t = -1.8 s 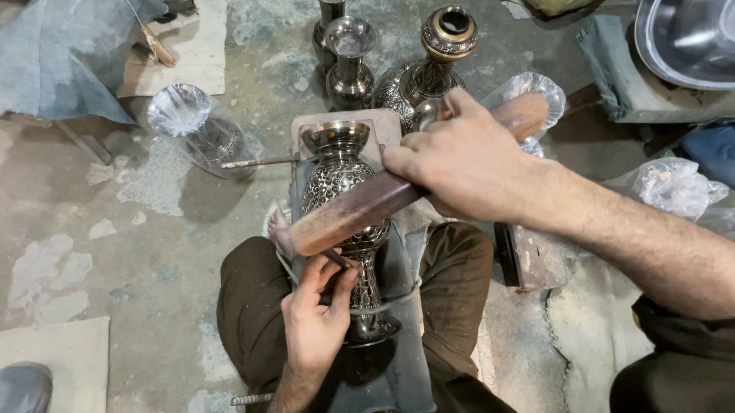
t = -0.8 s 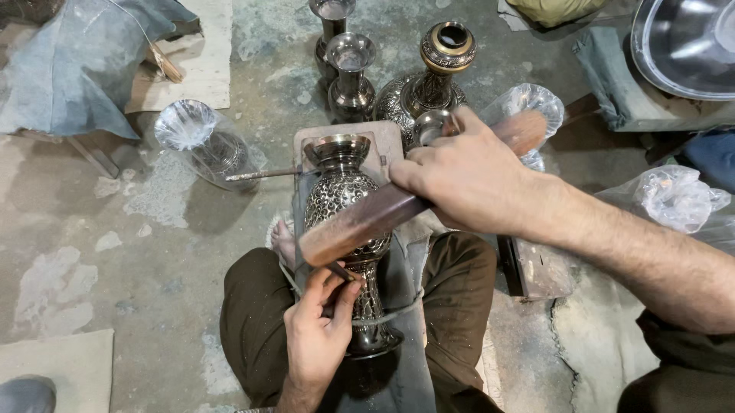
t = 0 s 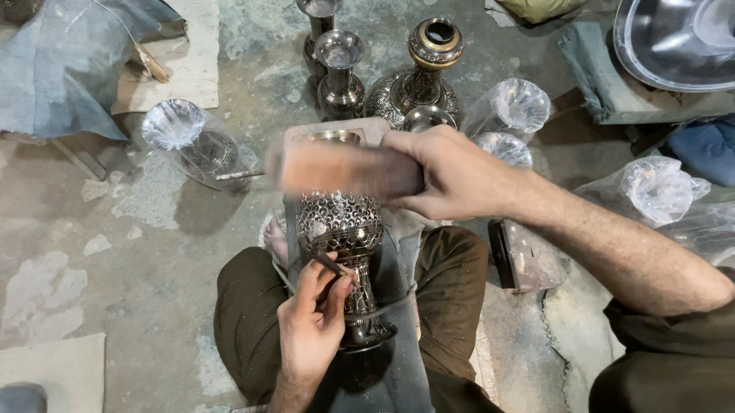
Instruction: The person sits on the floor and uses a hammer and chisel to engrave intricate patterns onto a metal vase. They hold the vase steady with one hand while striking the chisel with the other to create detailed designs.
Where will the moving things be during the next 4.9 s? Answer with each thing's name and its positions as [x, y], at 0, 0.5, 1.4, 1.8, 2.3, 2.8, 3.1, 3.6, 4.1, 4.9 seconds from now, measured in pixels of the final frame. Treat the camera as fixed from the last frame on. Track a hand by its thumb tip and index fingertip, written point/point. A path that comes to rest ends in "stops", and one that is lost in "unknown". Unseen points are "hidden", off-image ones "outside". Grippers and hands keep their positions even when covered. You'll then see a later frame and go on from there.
wooden mallet stick: [385, 170] [392, 187] [384, 173] [411, 183] [428, 184] [421, 181] [400, 181] [384, 169] [429, 174] [413, 178]
right hand: [390, 205]/[389, 178] [414, 192]/[401, 174] [404, 190]/[395, 169] [420, 181]/[405, 173] [434, 191]/[423, 172] [425, 190]/[419, 170] [420, 194]/[415, 172] [395, 205]/[405, 181] [440, 184]/[420, 169] [429, 184]/[407, 167]

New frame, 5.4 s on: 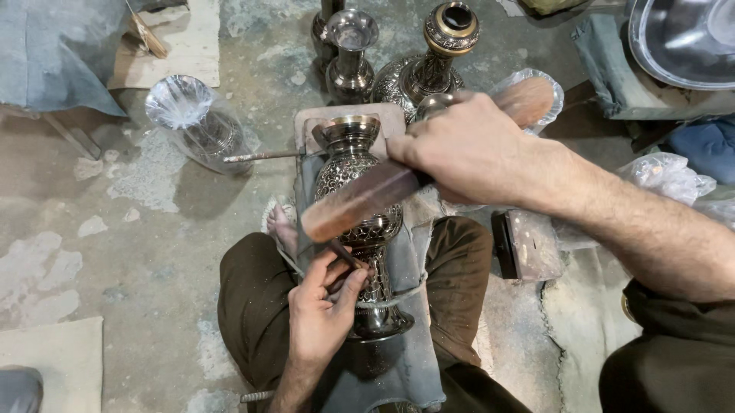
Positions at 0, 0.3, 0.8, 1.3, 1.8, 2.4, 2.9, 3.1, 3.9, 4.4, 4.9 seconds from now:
wooden mallet stick: [427, 159] [412, 160] [397, 142] [399, 152] [408, 163] [417, 158] [435, 178] [444, 174] [434, 194] [468, 145] [448, 174]
small metal chisel: [347, 255] [347, 255] [349, 253] [350, 252] [351, 253] [352, 254] [357, 259] [321, 250] [359, 246] stops
left hand: [358, 273]/[345, 247] [359, 273]/[344, 246] [361, 273]/[350, 242] [361, 272]/[352, 243] [361, 272]/[355, 243] [361, 272]/[354, 246] [359, 275]/[359, 248] [334, 266]/[329, 239] [360, 269]/[358, 246] stops
right hand: [414, 163]/[409, 144] [445, 168]/[417, 154] [416, 172]/[409, 144] [414, 182]/[408, 151] [432, 176]/[415, 142] [439, 183]/[427, 153] [449, 188]/[439, 173] [453, 204]/[442, 164] [459, 216]/[447, 188] [455, 205]/[461, 182] [459, 206]/[452, 180]

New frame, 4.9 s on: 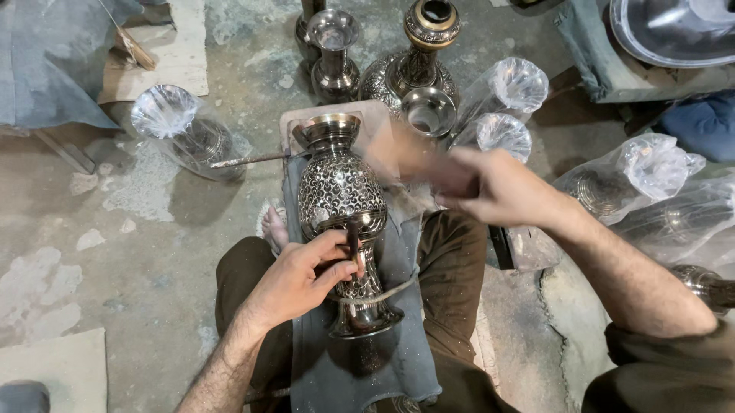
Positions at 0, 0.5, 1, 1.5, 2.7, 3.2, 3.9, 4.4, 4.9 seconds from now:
wooden mallet stick: [434, 168] [456, 126] [440, 176] [448, 188] [444, 168] [454, 190] [440, 164] [443, 179] [447, 150]
left hand: [352, 267]/[354, 246] [352, 267]/[354, 248] [354, 264]/[354, 244] [353, 266]/[357, 245] [354, 265]/[360, 240] [351, 264]/[356, 245] [354, 263]/[359, 237] [356, 262]/[360, 238] [358, 262]/[365, 235]
right hand: [447, 199]/[439, 173] [440, 199]/[447, 185] [453, 203]/[439, 176] [455, 209]/[456, 188] [455, 199]/[456, 174] [470, 203]/[463, 182] [446, 202]/[447, 179] [464, 200]/[458, 171] [444, 184]/[447, 157]

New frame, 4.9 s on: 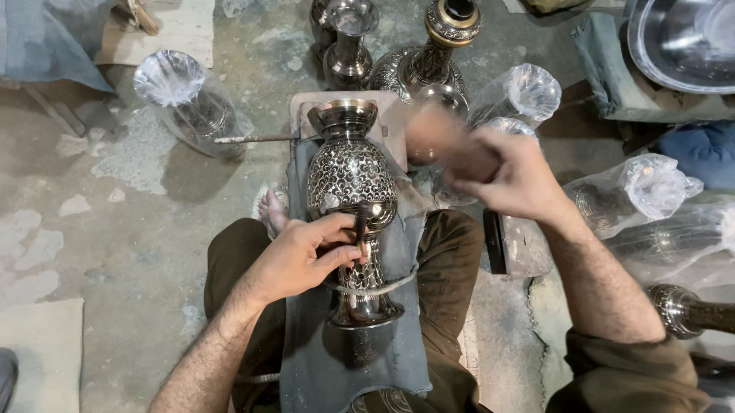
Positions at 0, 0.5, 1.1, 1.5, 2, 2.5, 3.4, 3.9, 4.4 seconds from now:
wooden mallet stick: [459, 149] [456, 180] [500, 127] [469, 189] [500, 113] [462, 160] [455, 164] [498, 122] [517, 132]
right hand: [452, 183]/[458, 156] [474, 200]/[464, 181] [471, 176]/[482, 163] [489, 204]/[478, 182] [467, 170]/[483, 131] [476, 189]/[476, 163] [454, 210]/[461, 172] [463, 172]/[476, 162] [477, 178]/[486, 166]

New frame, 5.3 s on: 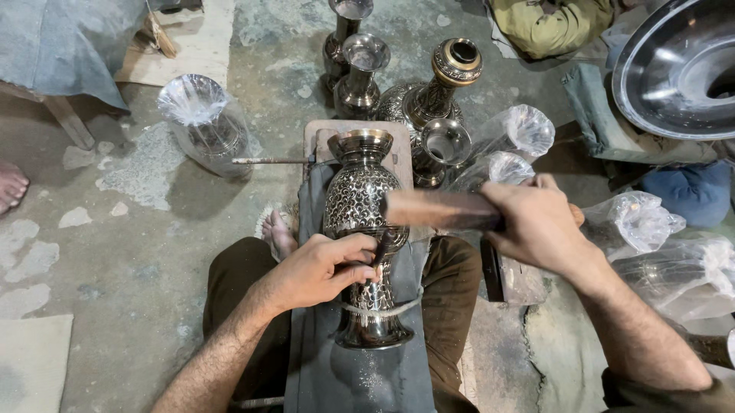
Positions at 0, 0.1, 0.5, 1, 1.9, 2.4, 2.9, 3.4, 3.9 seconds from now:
wooden mallet stick: [480, 211] [506, 170] [489, 199] [475, 217] [475, 204] [505, 220] [483, 207] [515, 202] [541, 182]
right hand: [489, 232]/[489, 216] [476, 212]/[487, 191] [485, 234]/[489, 209] [501, 234]/[500, 212] [489, 239]/[493, 214] [517, 224]/[515, 206] [492, 236]/[498, 211] [482, 227]/[486, 217] [481, 215]/[494, 203]

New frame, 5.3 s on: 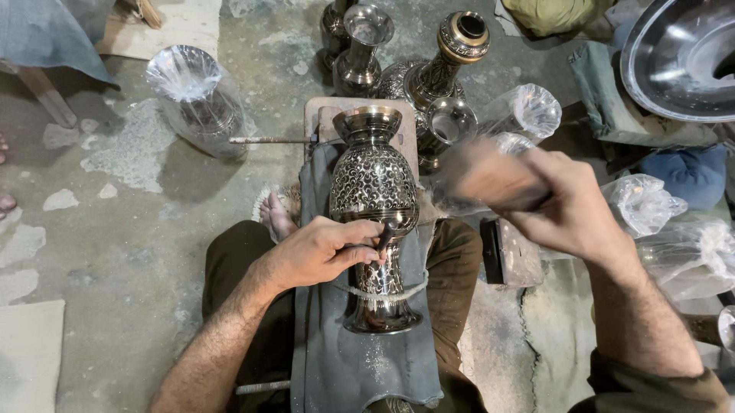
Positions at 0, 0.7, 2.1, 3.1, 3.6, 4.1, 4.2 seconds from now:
wooden mallet stick: [505, 181] [488, 203] [423, 206] [434, 216] [443, 219] [499, 196] [440, 206]
left hand: [374, 255]/[388, 229] [370, 258]/[379, 234] [368, 257]/[374, 226] [362, 257]/[369, 239] [368, 258]/[379, 233] stops
right hand: [499, 210]/[506, 180] [518, 223]/[518, 193] [451, 263]/[427, 195] [462, 272]/[451, 204] [474, 267]/[465, 206] [478, 263]/[489, 190] [469, 260]/[465, 209]

